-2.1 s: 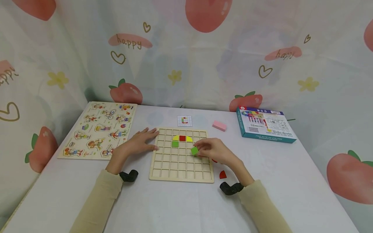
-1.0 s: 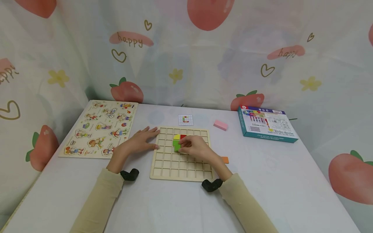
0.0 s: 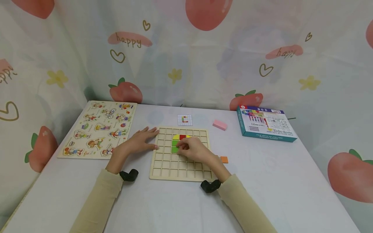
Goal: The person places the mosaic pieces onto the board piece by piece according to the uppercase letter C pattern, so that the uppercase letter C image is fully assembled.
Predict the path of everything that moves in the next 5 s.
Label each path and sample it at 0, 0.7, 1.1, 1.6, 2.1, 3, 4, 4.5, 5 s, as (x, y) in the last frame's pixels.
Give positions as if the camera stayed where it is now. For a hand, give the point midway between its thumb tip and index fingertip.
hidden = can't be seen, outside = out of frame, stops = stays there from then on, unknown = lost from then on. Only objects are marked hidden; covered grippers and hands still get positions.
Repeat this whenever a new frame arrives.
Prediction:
red quarter-circle mosaic tile: (215, 159) (215, 159) (215, 159) (215, 159) (214, 157) (215, 157) (223, 158) (225, 159) (226, 160)
right hand: (185, 150) (203, 152) (213, 150) (217, 152) (220, 156) (222, 157) (228, 159) (230, 161) (233, 161)

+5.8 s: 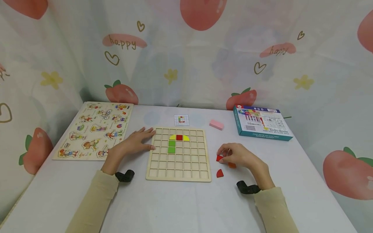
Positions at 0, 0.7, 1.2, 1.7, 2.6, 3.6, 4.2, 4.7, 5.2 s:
red quarter-circle mosaic tile: (220, 158) (218, 158) (207, 154) (197, 154) (179, 154) (171, 156) stops
right hand: (225, 158) (222, 156) (214, 153) (204, 152) (185, 155) (178, 158) (179, 158) (179, 157) (181, 155)

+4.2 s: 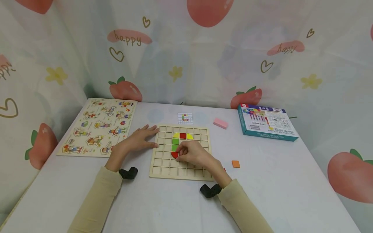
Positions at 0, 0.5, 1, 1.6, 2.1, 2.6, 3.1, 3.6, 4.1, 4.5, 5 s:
right hand: (183, 157) (183, 155) (184, 153) (200, 154) (216, 156) (231, 157) (242, 160) (241, 163) (238, 162) (238, 163) (235, 160)

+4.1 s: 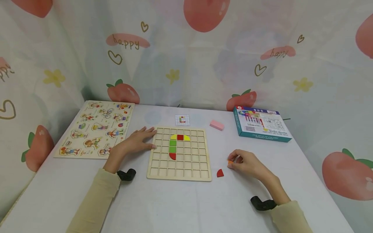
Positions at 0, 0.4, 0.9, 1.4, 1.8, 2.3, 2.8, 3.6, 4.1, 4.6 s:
orange square mosaic tile: (230, 164) (230, 164) (227, 164) (217, 160) (206, 157) (196, 156) (187, 154) (180, 155) stops
right hand: (234, 162) (234, 163) (232, 160) (223, 156) (214, 156) (204, 156) (195, 155) (187, 157) (187, 157) (191, 156)

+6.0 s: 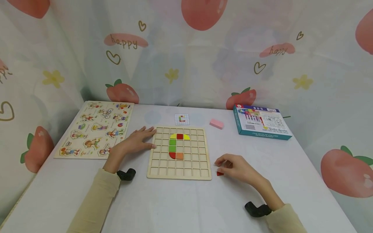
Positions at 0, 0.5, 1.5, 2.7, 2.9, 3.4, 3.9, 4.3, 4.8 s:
red quarter-circle mosaic tile: (220, 173) (220, 173) (221, 171) (213, 164) (210, 162) (201, 157) (193, 155) (189, 156) hidden
right hand: (223, 167) (225, 174) (226, 171) (218, 161) (215, 158) (207, 155) (199, 153) (196, 154) unknown

